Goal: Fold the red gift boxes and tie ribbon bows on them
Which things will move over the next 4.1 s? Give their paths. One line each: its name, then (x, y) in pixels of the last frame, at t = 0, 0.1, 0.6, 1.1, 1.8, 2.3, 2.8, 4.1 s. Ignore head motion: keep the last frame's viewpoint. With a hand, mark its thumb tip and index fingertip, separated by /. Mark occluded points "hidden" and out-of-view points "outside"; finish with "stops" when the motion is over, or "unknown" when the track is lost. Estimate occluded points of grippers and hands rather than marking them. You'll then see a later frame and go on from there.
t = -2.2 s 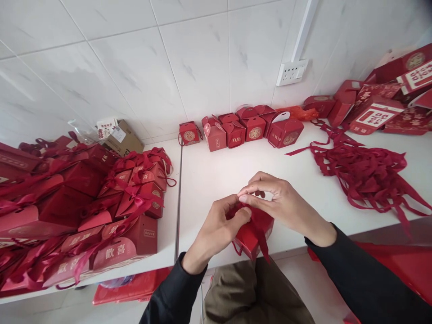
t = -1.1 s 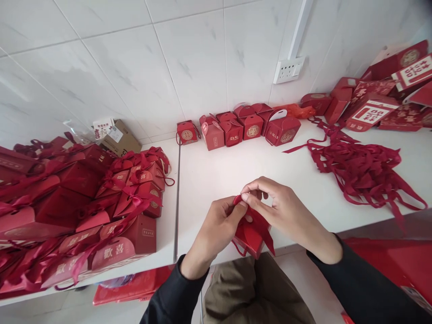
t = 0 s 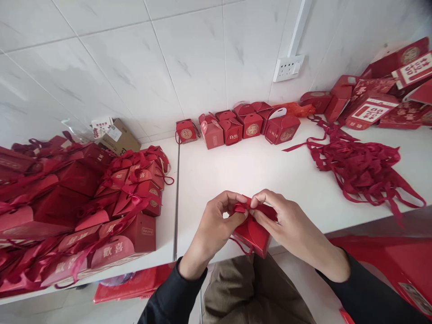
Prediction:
red gift box: (252, 230) (253, 228) (257, 224) (254, 226) (251, 215) (253, 219) stops
red satin ribbon: (247, 210) (247, 209) (253, 211) (251, 221) (256, 212) (257, 212) (258, 202) (259, 215)
left hand: (248, 212)/(249, 204) (245, 212)/(249, 203) (238, 214)/(250, 215) (243, 217)/(253, 220) (241, 237)/(254, 232) (253, 249)/(260, 245) (256, 207)/(257, 203) (225, 188)/(226, 193)
right hand: (255, 209)/(254, 210) (257, 207)/(254, 207) (265, 193)/(251, 205) (253, 209)/(253, 220) (258, 191)/(259, 198) (256, 189)/(257, 197) (265, 210)/(262, 205) (289, 222)/(287, 228)

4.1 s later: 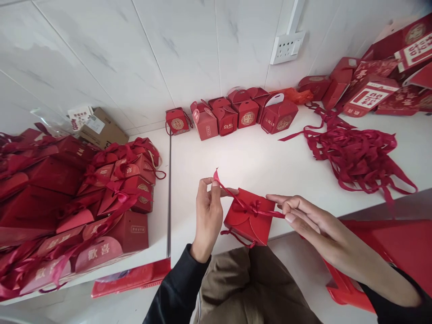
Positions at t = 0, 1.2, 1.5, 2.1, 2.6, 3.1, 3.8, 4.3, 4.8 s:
red gift box: (249, 217) (256, 221) (259, 223) (259, 225) (260, 227) (260, 226) (254, 221) (254, 220) (255, 224)
red satin ribbon: (254, 209) (259, 215) (261, 218) (260, 218) (264, 222) (259, 216) (252, 215) (252, 213) (254, 218)
left hand: (218, 182)/(220, 187) (242, 192)/(243, 199) (252, 207)/(258, 197) (247, 206)/(253, 197) (258, 207)/(261, 209) (247, 211)/(252, 205) (236, 207)/(233, 211) (230, 202)/(226, 208) (230, 221)/(234, 204)
right hand: (286, 215)/(283, 221) (286, 208)/(287, 218) (281, 202)/(281, 210) (280, 190)/(277, 190) (274, 226)/(274, 229) (279, 227)/(281, 218) (279, 222)/(278, 227) (283, 218)/(284, 224) (273, 217)/(269, 217)

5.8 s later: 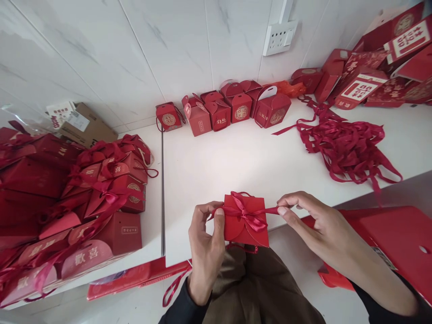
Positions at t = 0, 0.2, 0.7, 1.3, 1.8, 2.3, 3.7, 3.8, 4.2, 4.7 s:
red gift box: (246, 221) (246, 220) (245, 221) (246, 217) (245, 218) (245, 218) (237, 206) (232, 205) stops
red satin ribbon: (244, 214) (244, 213) (246, 214) (245, 210) (247, 213) (245, 214) (234, 199) (231, 197) stops
left hand: (219, 208)/(219, 211) (213, 207)/(213, 213) (235, 199)/(238, 201) (220, 197)/(224, 202) (247, 235)/(228, 189) (228, 211)/(230, 195) (242, 236)/(203, 190) (240, 235)/(208, 194) (206, 207)/(208, 213) (206, 206)/(210, 215)
right hand: (279, 207)/(280, 211) (283, 206)/(284, 210) (262, 224)/(261, 224) (270, 216)/(273, 225) (265, 205)/(262, 209) (268, 218)/(271, 216) unknown

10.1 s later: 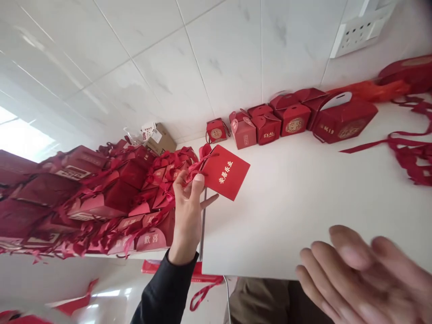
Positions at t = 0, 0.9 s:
right hand: (354, 242)/(315, 257) (290, 228)/(294, 209)

